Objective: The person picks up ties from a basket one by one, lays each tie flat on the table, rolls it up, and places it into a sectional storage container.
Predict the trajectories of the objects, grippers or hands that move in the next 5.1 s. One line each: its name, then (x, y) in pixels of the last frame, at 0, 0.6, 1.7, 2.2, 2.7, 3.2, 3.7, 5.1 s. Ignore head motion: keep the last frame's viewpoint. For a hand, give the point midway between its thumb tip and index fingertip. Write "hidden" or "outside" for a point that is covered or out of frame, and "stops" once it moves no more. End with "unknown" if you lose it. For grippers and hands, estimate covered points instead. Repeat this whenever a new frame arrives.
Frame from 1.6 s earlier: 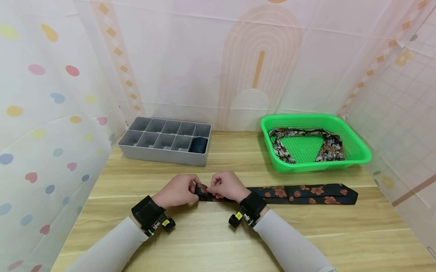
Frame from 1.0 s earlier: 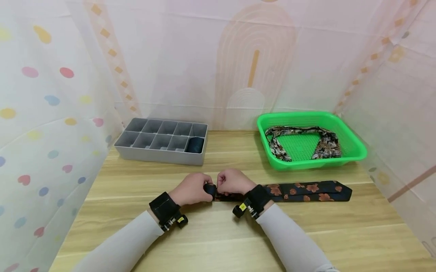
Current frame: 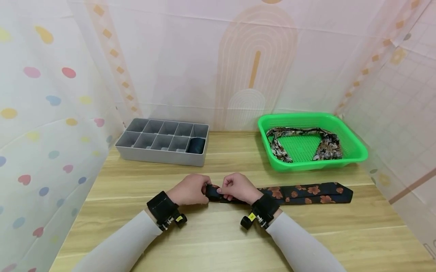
left hand: (199, 194) (206, 193) (217, 194) (214, 192) stops
right hand: (211, 191) (216, 191) (221, 189) (219, 188) (220, 192) (219, 192) (222, 193) (218, 190)

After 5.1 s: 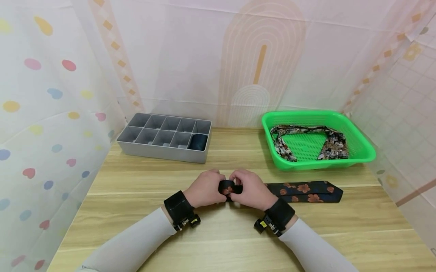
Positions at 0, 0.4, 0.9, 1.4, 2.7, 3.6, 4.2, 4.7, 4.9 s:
dark tie with orange flowers: (279, 190) (278, 191) (274, 191) (273, 190) (229, 186) stops

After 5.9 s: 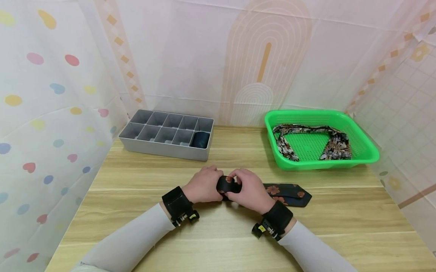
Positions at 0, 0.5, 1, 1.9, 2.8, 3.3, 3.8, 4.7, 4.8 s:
left hand: (213, 190) (210, 185) (212, 184) (219, 187) (215, 185) (215, 187) (211, 183) (219, 184) (220, 184)

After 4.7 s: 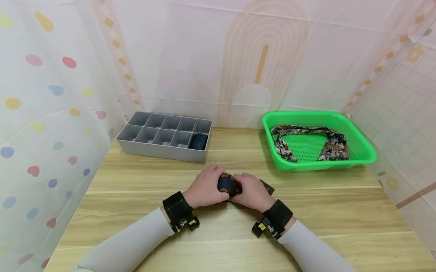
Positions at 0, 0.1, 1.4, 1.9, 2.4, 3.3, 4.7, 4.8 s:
right hand: (220, 191) (220, 192) (214, 182) (217, 182) (221, 183) (219, 192) (216, 184) (217, 185)

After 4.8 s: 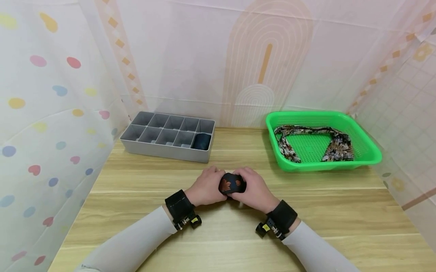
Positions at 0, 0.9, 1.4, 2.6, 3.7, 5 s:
left hand: (217, 189) (221, 184) (223, 186) (217, 188) (221, 181) (220, 168)
right hand: (220, 185) (224, 189) (223, 192) (220, 184) (226, 186) (227, 172)

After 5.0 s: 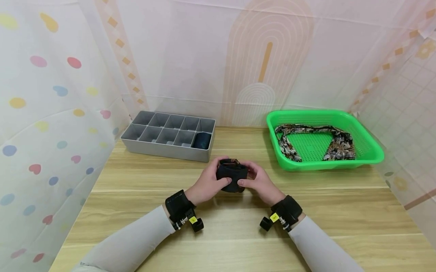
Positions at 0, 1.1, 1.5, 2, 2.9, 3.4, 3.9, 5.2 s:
dark tie with orange flowers: (232, 175) (186, 128) (185, 133) (183, 133) (186, 136) (186, 138) (183, 143) (183, 143)
left hand: (220, 167) (175, 126) (168, 127) (167, 127) (176, 136) (173, 137) (254, 160) (269, 150)
right hand: (227, 171) (226, 167) (203, 150) (195, 151) (196, 151) (196, 150) (286, 127) (275, 151)

